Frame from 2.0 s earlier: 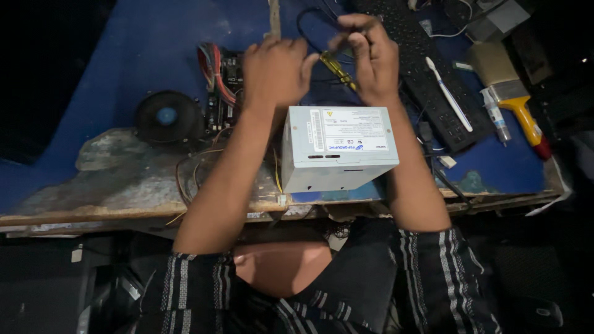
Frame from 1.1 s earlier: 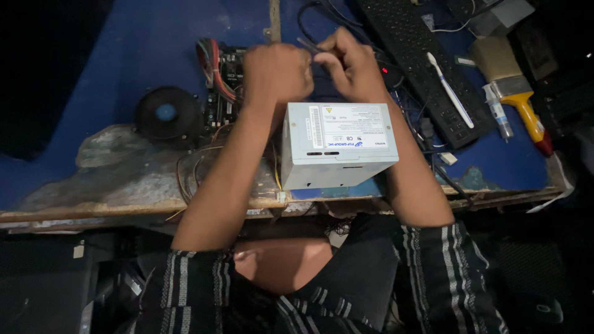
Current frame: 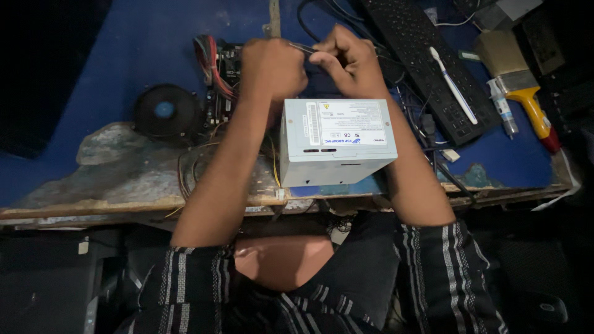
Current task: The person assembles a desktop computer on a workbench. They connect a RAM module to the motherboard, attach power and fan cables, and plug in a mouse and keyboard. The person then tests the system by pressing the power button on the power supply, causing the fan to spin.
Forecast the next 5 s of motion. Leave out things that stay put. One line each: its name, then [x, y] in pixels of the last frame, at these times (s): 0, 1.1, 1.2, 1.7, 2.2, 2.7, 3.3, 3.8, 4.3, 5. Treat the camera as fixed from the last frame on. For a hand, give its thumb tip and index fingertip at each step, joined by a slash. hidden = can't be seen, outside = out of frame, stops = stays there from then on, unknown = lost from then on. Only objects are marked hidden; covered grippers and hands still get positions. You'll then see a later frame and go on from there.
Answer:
metal tweezers with dark grip: [308, 50] [310, 53] [308, 52] [311, 47] [336, 63] [337, 64] [338, 56] [328, 44] [329, 50] [334, 43]
left hand: [297, 70]/[290, 68] [297, 69]/[294, 68] [298, 67]/[297, 67] [301, 70]/[302, 69] [302, 76]/[301, 73] [301, 77]/[300, 72] [301, 78]/[300, 74] [306, 53]/[299, 43] [306, 47]/[309, 37] [313, 37]/[307, 33]
right hand: [315, 56]/[323, 58] [315, 58]/[324, 56] [314, 59]/[322, 58] [319, 48]/[327, 54] [375, 41]/[313, 77] [386, 39]/[320, 75] [384, 38]/[319, 61] [322, 54]/[338, 57] [318, 56]/[336, 64] [321, 50]/[328, 42]

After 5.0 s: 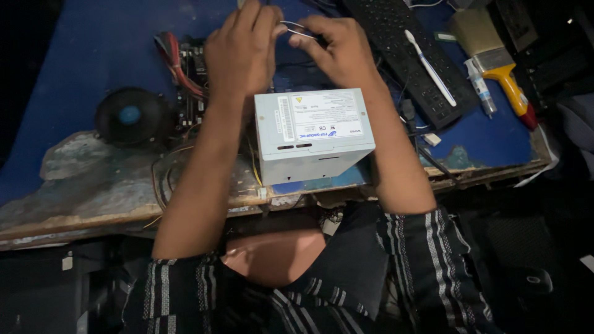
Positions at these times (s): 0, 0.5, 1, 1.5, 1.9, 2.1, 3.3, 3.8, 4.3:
metal tweezers with dark grip: [304, 32] [303, 31] [301, 32] [301, 30] [300, 25] [298, 25] [293, 18] stops
left hand: [281, 26]/[274, 22] [281, 26]/[278, 17] [283, 31]/[280, 12] [282, 31]/[283, 7] [271, 22]/[271, 0] [270, 21]/[268, 1] [272, 18]/outside stops

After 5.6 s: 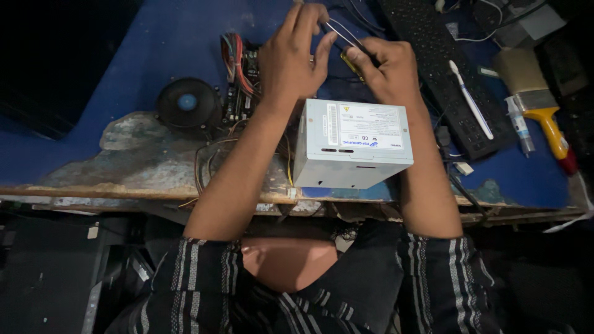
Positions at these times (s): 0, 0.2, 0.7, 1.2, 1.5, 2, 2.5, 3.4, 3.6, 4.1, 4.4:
metal tweezers with dark grip: [348, 37] [348, 39] [347, 38] [357, 29] [350, 32] [349, 44] [341, 40] [361, 25] [353, 31] [302, 63] [281, 81]
left hand: [334, 34]/[322, 16] [332, 35]/[324, 18] [334, 36]/[323, 20] [327, 29]/[315, 4] [333, 27]/[328, 3] [331, 29]/[327, 17] [325, 28]/[325, 16] outside outside [132, 11]/[130, 5] [137, 14]/[133, 8]
right hand: [351, 50]/[354, 55] [350, 52]/[352, 59] [352, 51]/[354, 57] [358, 43]/[358, 52] [355, 45]/[356, 52] [344, 55]/[359, 59] [346, 51]/[352, 54] [362, 40]/[368, 41] [356, 46]/[362, 53] [304, 81]/[300, 80] [289, 99]/[280, 94]

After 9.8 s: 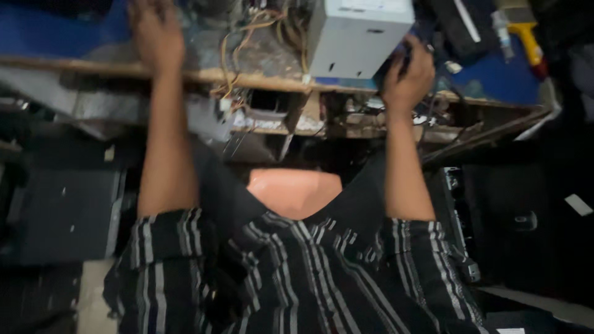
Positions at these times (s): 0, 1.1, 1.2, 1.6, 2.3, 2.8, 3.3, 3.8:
left hand: outside [178, 3]/[167, 6] [177, 4]/[166, 8] [179, 6]/[167, 8] outside outside outside outside
right hand: [400, 41]/[407, 29] [414, 39]/[435, 31] [410, 43]/[435, 33] [402, 28]/[411, 23] [401, 24]/[400, 23] [408, 23]/[404, 25] stops

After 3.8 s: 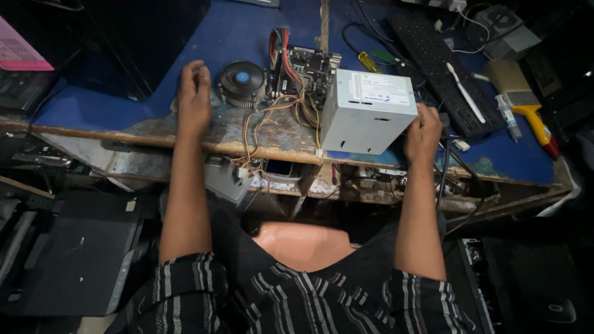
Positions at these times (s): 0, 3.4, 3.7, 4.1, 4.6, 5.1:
right hand: [414, 106]/[409, 107] [406, 107]/[411, 107] [405, 110]/[410, 106] [399, 114]/[408, 104] [436, 86]/[418, 79] [471, 97]/[454, 66]

